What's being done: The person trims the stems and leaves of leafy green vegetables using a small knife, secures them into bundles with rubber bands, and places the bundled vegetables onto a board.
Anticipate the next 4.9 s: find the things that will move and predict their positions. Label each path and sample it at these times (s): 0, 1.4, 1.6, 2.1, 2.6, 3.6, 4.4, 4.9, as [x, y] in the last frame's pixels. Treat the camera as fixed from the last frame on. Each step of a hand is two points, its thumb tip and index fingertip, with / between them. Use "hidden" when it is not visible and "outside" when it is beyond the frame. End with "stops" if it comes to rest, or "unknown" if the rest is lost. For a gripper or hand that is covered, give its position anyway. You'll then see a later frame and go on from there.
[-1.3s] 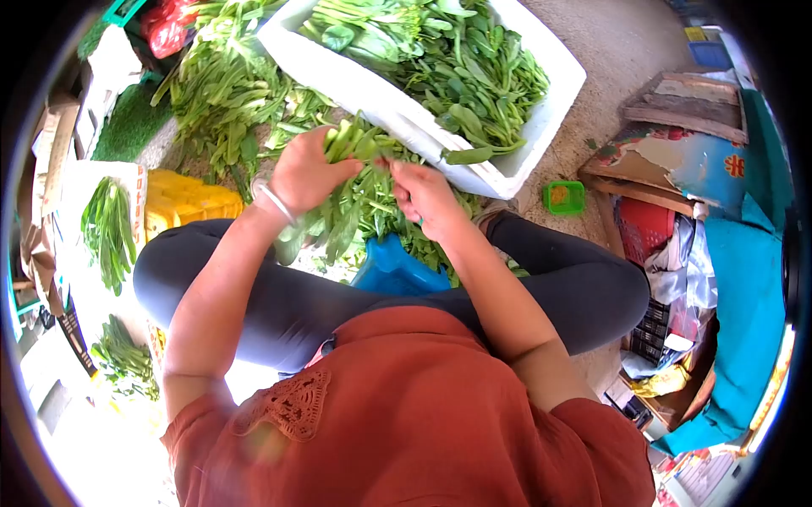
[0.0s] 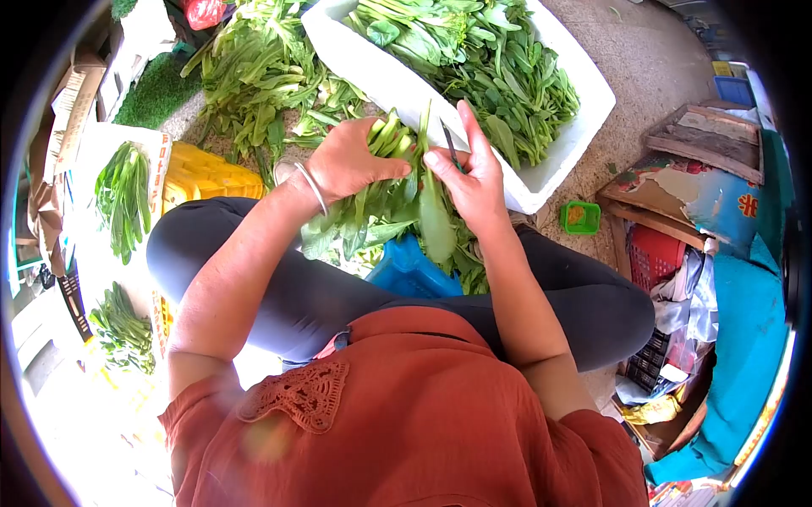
small green-handled knife: [452, 150] hidden [532, 125] [542, 157] [465, 161] [547, 148] [456, 169] [420, 132]
handful of leafy greens: [374, 184] [374, 183] [379, 179] [380, 170] [371, 165] [376, 167] [374, 175] [363, 172]
left hand: [410, 171]/[403, 144] [399, 175]/[387, 139] [411, 175]/[392, 146] [413, 141]/[406, 132] [397, 144]/[399, 131] [402, 153]/[400, 127] [401, 163]/[380, 142] [396, 148]/[383, 135]
right hand: [429, 152]/[464, 105] [470, 132]/[469, 130] [522, 130]/[536, 126] [538, 121]/[542, 112] [443, 153]/[438, 135] [529, 148]/[537, 147] [455, 126]/[450, 129] [428, 132]/[415, 127]

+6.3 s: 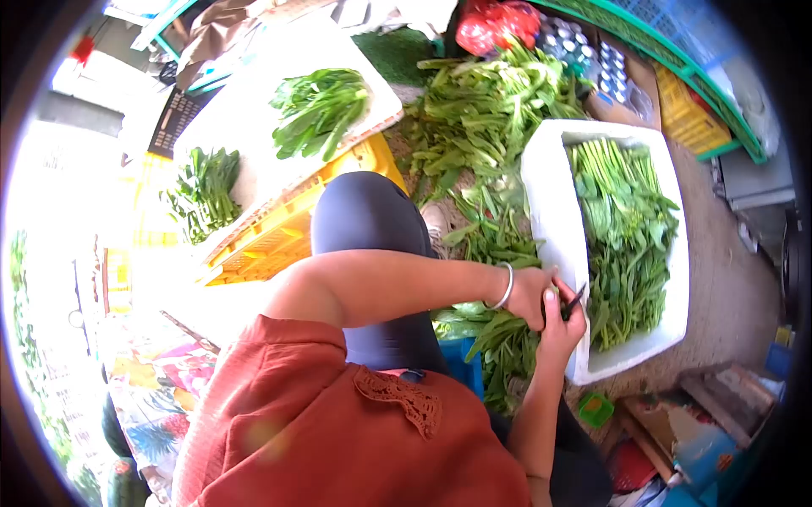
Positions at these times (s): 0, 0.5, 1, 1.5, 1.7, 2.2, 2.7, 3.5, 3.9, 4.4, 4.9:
small green-handled knife: [571, 305] [583, 313] [580, 305] [559, 324] [557, 318] [653, 346] [629, 344] [578, 339] [548, 347] hidden hidden
handful of leafy greens: [507, 330] [547, 281] [444, 55] [302, 69] [323, 81] hidden hidden hidden hidden hidden hidden
handful of leafy greens: hidden hidden hidden hidden hidden hidden hidden [551, 307] [542, 301] [519, 286] [547, 261]
left hand: [536, 330]/[553, 275] [547, 314]/[575, 257] [432, 79]/[448, 43] [312, 73]/[324, 51] [319, 93]/[326, 65] [314, 90]/[322, 82] [321, 37]/[321, 17] [547, 309]/[543, 300] [543, 304]/[539, 296] [552, 282]/[550, 276] [561, 270]/[557, 254]
right hand: [552, 291]/[555, 284] [609, 266]/[602, 270] [601, 259]/[591, 256] [550, 318]/[547, 321] [546, 312]/[545, 314] [652, 338]/[647, 330] [633, 331]/[630, 335] [600, 331]/[574, 316] [560, 325]/[543, 319] [605, 313]/[599, 315] [634, 324]/[639, 327]

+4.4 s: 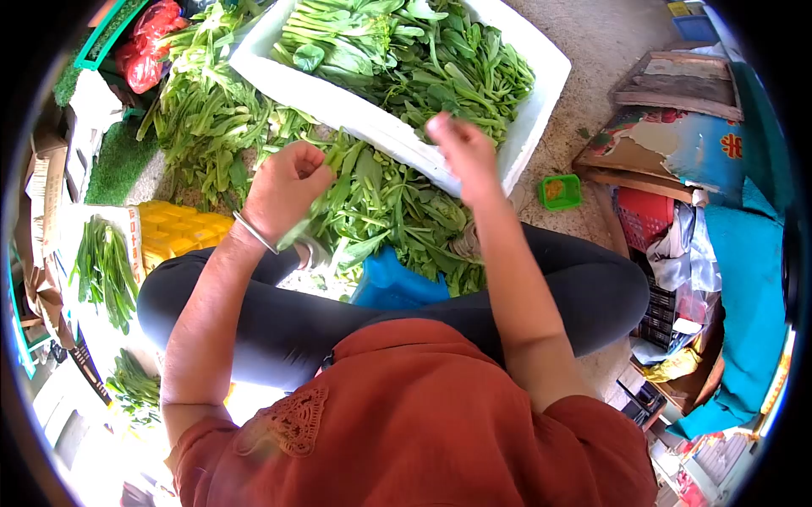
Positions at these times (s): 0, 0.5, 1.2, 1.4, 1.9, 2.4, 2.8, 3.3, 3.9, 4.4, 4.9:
small green-handled knife: hidden hidden [409, 151] [401, 173] [392, 189] [485, 134] [534, 109] [512, 124] [385, 203] [485, 87] [481, 111]
handful of leafy greens: [304, 213] [301, 166] [327, 188] [327, 180] [335, 195] [322, 188] [301, 193] [318, 155] [325, 200] [313, 164] [310, 161]
left hand: [329, 171]/[324, 168] [321, 156]/[306, 147] [359, 185]/[351, 164] [349, 183]/[339, 161] [356, 196]/[342, 205] [340, 154]/[336, 162] [333, 151]/[332, 150] [337, 156]/[332, 132] [344, 185]/[329, 174] [332, 158]/[327, 153] [334, 154]/[322, 133]
right hand: [433, 125]/[436, 130] [491, 98]/[502, 95] [368, 172]/[379, 136] [404, 134]/[375, 150] [378, 166]/[400, 194] [450, 130]/[453, 139] [517, 98]/[519, 98] [480, 119]/[480, 104] [367, 154]/[357, 174] [481, 89]/[483, 83] [477, 117]/[479, 107]

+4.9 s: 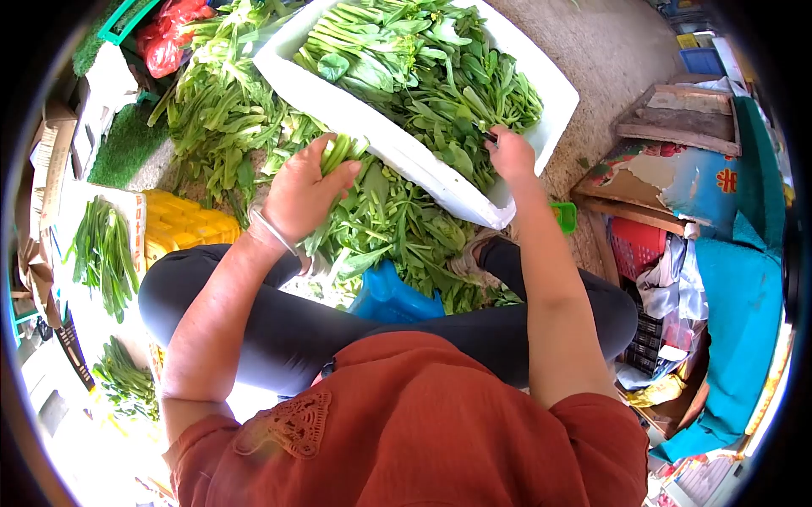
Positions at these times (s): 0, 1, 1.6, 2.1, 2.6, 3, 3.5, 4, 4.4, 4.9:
small green-handled knife: [491, 137] hidden [439, 133] [407, 177] [392, 227] [364, 175] [368, 176] [334, 174] [358, 146] [356, 184]
handful of leafy greens: [332, 171] [340, 173] [361, 186] [310, 193] [310, 223] [296, 228] [317, 215] [311, 249] [314, 203] [70, 252]
left hand: [358, 167]/[346, 145] [358, 175]/[345, 164] [379, 200]/[367, 146] [343, 173]/[338, 167] [334, 197]/[332, 189] [319, 191]/[330, 182] [327, 187]/[291, 163] [349, 235]/[335, 154] [329, 216]/[304, 154] [79, 250]/[66, 232]
right hand: [488, 143]/[490, 133] [516, 137]/[522, 128] [410, 130]/[412, 117] [413, 124]/[385, 129] [372, 176]/[355, 176] [344, 167]/[335, 155] [345, 182]/[348, 177] [312, 175]/[316, 171] [340, 126]/[344, 135] [337, 130]/[338, 136]

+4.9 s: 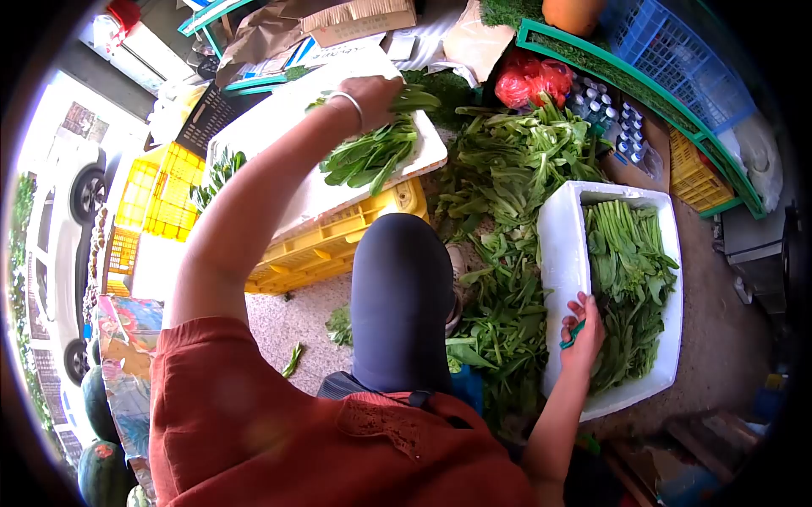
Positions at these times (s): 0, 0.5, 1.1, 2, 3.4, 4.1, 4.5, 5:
small green-handled knife: [575, 332] [575, 359] [578, 375] [581, 394] [584, 409] stops
large bundle of leafy greens: [372, 148] [372, 148] [370, 138] [370, 131] [495, 336] [528, 360] [556, 380] [568, 393]
left hand: [390, 114]/[395, 89] [380, 130]/[383, 94] [372, 155]/[383, 90] [381, 151]/[379, 103] [509, 353]/[510, 329] [539, 361]/[543, 329] [533, 406]/[573, 367] [554, 420]/[579, 387]
right hand: [593, 297]/[581, 295] [576, 342]/[570, 341] [598, 371]/[594, 374] [576, 395]/[580, 406] [524, 328]/[507, 320] [549, 339]/[537, 339] [555, 386]/[570, 361] [555, 408]/[595, 388]

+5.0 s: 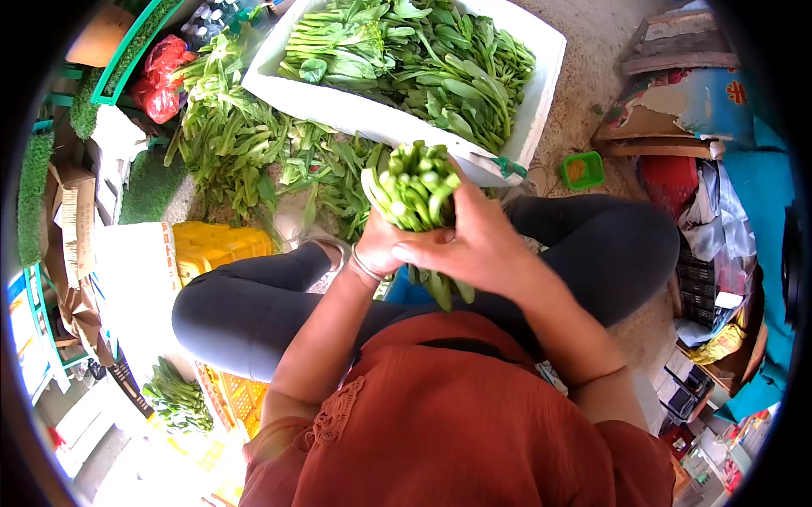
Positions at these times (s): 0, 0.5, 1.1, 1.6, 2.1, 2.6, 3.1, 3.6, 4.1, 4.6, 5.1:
large bundle of leafy greens: [416, 205] [382, 228] [391, 197] [444, 154] [458, 153] [409, 153] [401, 151] [406, 139] [390, 192] [411, 220] [370, 165]
thin rubber band: hidden hidden hidden hidden [587, 177] [606, 171] [608, 169] [461, 63] [479, 103] [453, 118] [421, 138]
left hand: [448, 241]/[434, 177] [347, 213]/[373, 159] [362, 134]/[403, 118] [424, 101]/[452, 98] [444, 104]/[460, 94] [372, 129]/[412, 85] [359, 119]/[408, 77] [372, 165]/[440, 87] [372, 268]/[435, 171] [435, 248]/[463, 187] [378, 174]/[392, 115]
right hand: [408, 247]/[434, 162] [701, 156]/[694, 147] [592, 194]/[590, 197] [583, 177]/[584, 177] [588, 177]/[588, 181] [609, 169]/[610, 169] [611, 169]/[615, 163] [478, 68]/[473, 59] [521, 68]/[506, 73] [492, 202]/[419, 220] [490, 150]/[480, 147]

